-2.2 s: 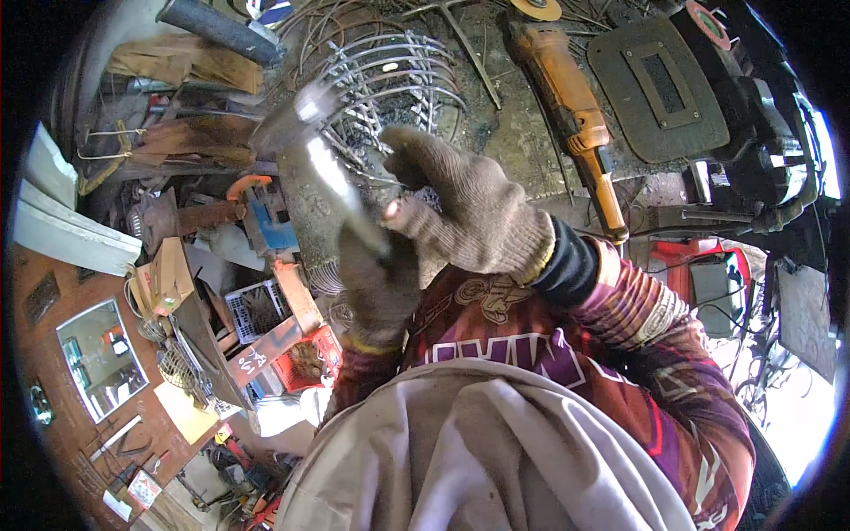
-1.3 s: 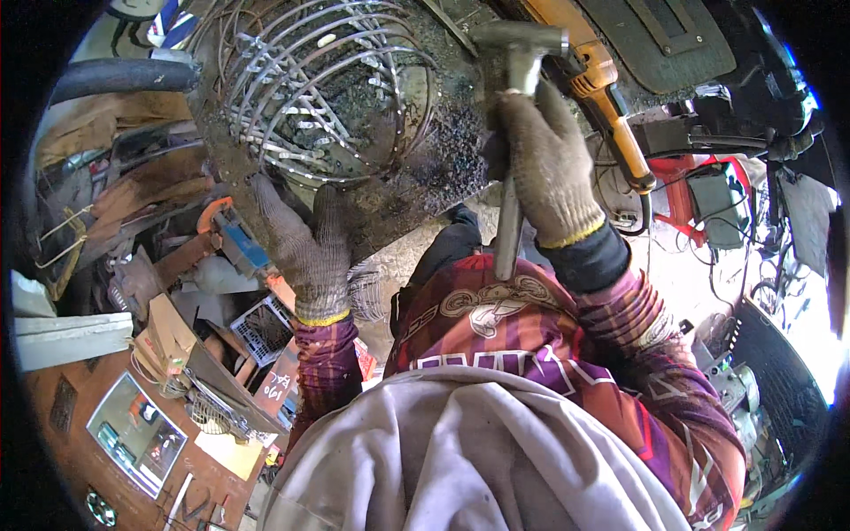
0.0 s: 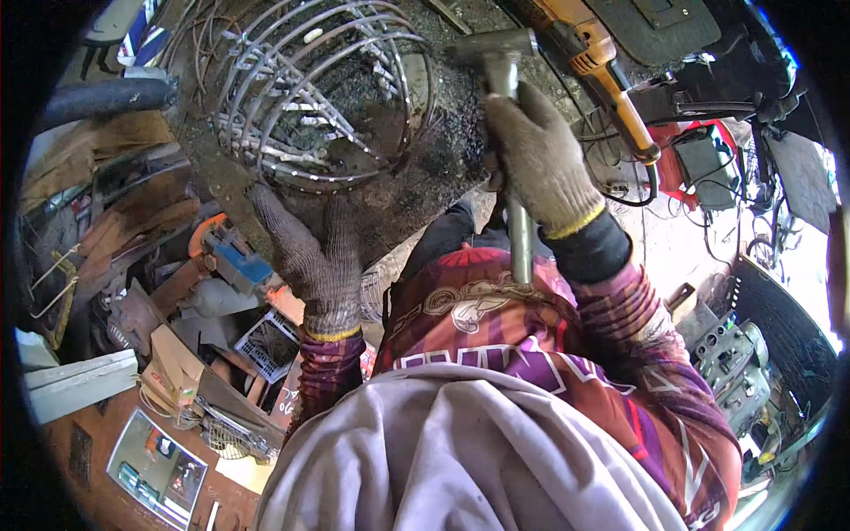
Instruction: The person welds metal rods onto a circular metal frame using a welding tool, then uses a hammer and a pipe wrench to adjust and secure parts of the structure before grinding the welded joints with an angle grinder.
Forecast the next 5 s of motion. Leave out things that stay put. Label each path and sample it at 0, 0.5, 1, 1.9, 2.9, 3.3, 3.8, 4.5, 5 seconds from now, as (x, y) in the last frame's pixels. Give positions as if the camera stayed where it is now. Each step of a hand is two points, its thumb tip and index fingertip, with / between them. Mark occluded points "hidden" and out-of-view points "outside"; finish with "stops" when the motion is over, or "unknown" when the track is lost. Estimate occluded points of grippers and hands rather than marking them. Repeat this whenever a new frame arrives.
steel hammer with metal handle: (507, 126) (524, 123) (547, 99) (537, 134) (516, 132) (484, 119) (521, 123) (535, 122) (559, 110)
left hand: (338, 200)/(257, 187) (335, 200)/(258, 186) (339, 198)/(260, 182) (341, 204)/(262, 182) (325, 192)/(250, 163) (334, 217)/(258, 178) (352, 225)/(262, 186) (335, 224)/(260, 189) (326, 223)/(256, 187)
right hand: (489, 104)/(488, 109) (507, 90)/(506, 98) (524, 69)/(521, 76) (518, 127)/(514, 123) (523, 156)/(500, 168) (482, 121)/(462, 129) (525, 123)/(485, 120) (541, 117)/(496, 116) (547, 110)/(507, 106)

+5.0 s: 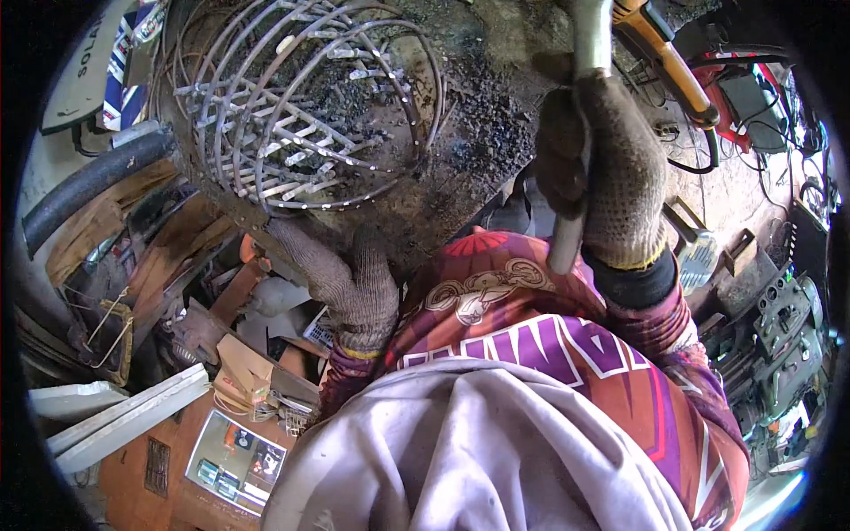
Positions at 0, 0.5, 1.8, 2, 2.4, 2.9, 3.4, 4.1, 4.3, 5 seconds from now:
steel hammer with metal handle: (590, 73) (559, 97) (563, 104) (561, 110) (563, 97) (477, 105) (361, 328) (372, 274) (374, 271) (370, 289)
orange angle grinder: (635, 16) (635, 16) (635, 16) (635, 16) (635, 16) (635, 16) (635, 16) outside outside outside
left hand: (357, 230)/(275, 213) (359, 222)/(276, 210) (339, 219)/(277, 235) (333, 239)/(287, 250) (335, 205)/(272, 213) (437, 230)/(391, 202) (356, 313)/(336, 305) (358, 246)/(311, 252) (372, 245)/(339, 258) (491, 140)/(464, 124)
right hand: (575, 77)/(526, 75) (561, 110)/(532, 125) (604, 153)/(585, 150) (599, 155)/(579, 150) (615, 154)/(599, 118) (567, 178)/(534, 116) (636, 115)/(610, 22) (652, 44)/(643, 47) (653, 60)/(633, 57) (657, 44)/(628, 55)

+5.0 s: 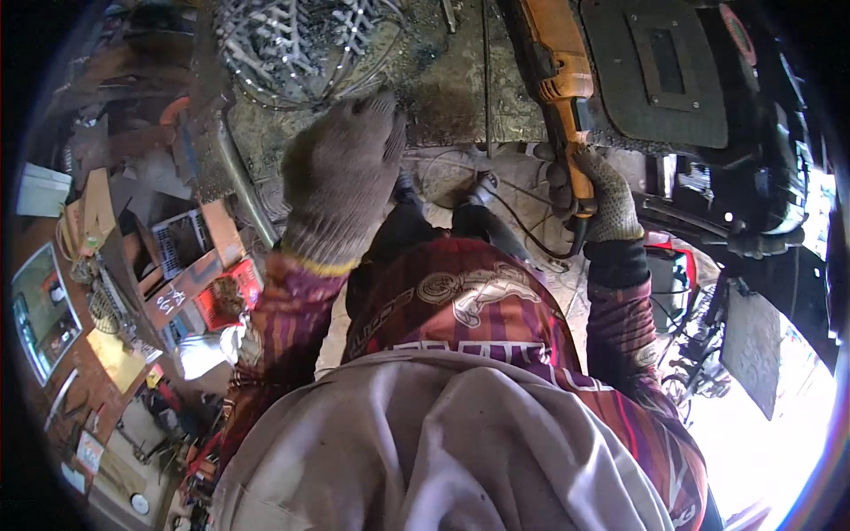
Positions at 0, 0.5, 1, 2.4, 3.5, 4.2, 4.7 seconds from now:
domed metal rod cage: (303, 37) (280, 9) (279, 1) (317, 47) stops
orange angle grinder: (558, 53) (557, 62) (554, 60) (593, 136) (607, 127) (593, 94) (604, 79)
left hand: (393, 119)/(386, 98) (403, 20)/outside (408, 10)/outside (624, 211)/(602, 153) (633, 193)/(611, 122) (606, 145)/(570, 98) (509, 248)/(503, 219)
right hand: (581, 152)/(553, 151) (572, 153)/(538, 158) (574, 156)/(537, 160) (578, 297)/(592, 255) (629, 280)/(603, 246) (575, 230)/(584, 205) (599, 217)/(607, 187)

